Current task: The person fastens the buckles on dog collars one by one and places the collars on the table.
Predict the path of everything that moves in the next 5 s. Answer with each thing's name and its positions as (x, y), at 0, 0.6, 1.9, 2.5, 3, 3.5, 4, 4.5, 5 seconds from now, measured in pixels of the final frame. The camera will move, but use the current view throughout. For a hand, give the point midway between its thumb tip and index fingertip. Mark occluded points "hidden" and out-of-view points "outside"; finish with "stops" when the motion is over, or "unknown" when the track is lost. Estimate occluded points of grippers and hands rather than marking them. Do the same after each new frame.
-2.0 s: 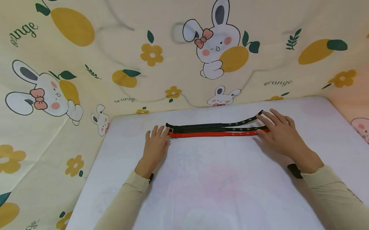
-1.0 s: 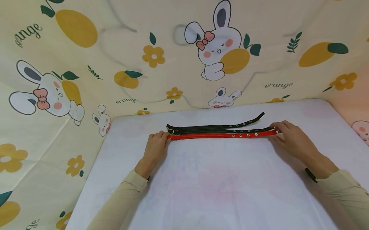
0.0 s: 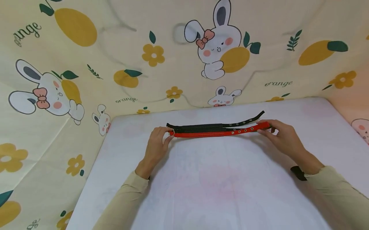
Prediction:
red dog collar: (216, 134) (208, 135) (208, 139) (209, 137) (207, 139) (207, 139) (204, 139) (200, 135) (205, 135)
left hand: (176, 134) (184, 134) (206, 132) (208, 135) (199, 129) (201, 130) (201, 136) (207, 133) (201, 133)
right hand: (262, 129) (240, 132) (217, 133) (216, 134) (218, 131) (219, 130) (215, 135) (215, 136) (218, 135)

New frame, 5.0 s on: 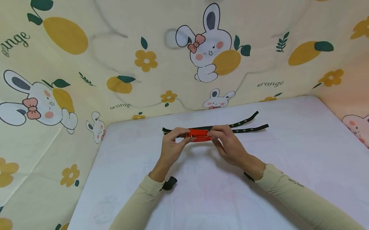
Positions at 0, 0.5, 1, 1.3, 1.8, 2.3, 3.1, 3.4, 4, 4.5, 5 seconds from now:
red dog collar: (200, 138) (202, 151) (204, 157) (207, 161) (205, 163) (205, 162) (203, 163) (204, 162) (207, 159) (207, 154) (205, 151)
right hand: (213, 137) (211, 135) (206, 131) (207, 133) (208, 134) (207, 135) (206, 137) (208, 139) (207, 138) (203, 135) (204, 135)

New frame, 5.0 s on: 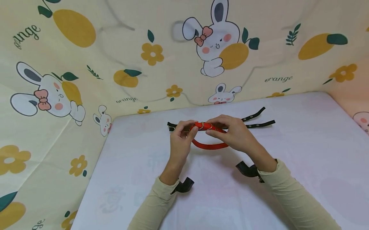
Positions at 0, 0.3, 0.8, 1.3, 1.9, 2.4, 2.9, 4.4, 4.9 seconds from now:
red dog collar: (210, 146) (211, 148) (209, 142) (207, 139) (207, 143) (208, 143) (210, 144) (211, 148) (211, 150)
left hand: (201, 124) (201, 124) (197, 123) (201, 126) (203, 127) stops
right hand: (209, 130) (210, 129) (215, 125) (214, 127) (213, 130) (212, 130) (210, 131) stops

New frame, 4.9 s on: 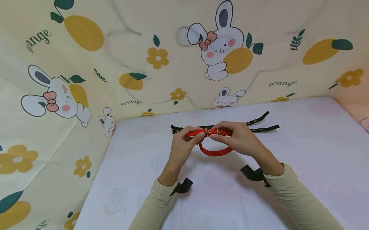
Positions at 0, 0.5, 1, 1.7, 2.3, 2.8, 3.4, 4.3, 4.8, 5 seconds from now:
right hand: (214, 136) (214, 134) (216, 133) (215, 134) (216, 134) (218, 131) (219, 127) stops

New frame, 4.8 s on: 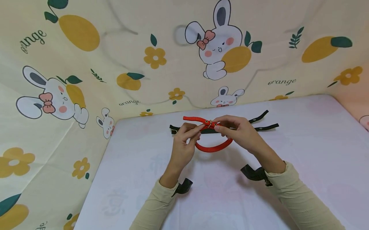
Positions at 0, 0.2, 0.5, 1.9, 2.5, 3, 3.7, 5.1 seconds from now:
red dog collar: (212, 149) (211, 148) (210, 148) (208, 143) (205, 143) (210, 150) (207, 148) (205, 152)
left hand: (206, 130) (206, 129) (205, 128) (200, 127) (199, 127) (208, 133) (206, 132) (200, 127)
right hand: (217, 126) (217, 126) (218, 125) (221, 126) (219, 125) (211, 129) (212, 130) (211, 133)

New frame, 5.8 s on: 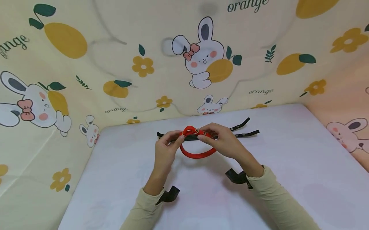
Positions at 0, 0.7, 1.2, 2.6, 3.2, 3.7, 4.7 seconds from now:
red dog collar: (197, 155) (199, 158) (200, 154) (198, 159) (192, 161) (179, 164) (174, 170)
left hand: (187, 133) (188, 135) (185, 134) (185, 134) (183, 145) (172, 151) (168, 159)
right hand: (201, 135) (202, 136) (205, 134) (214, 135) (206, 143) (191, 151) (187, 159)

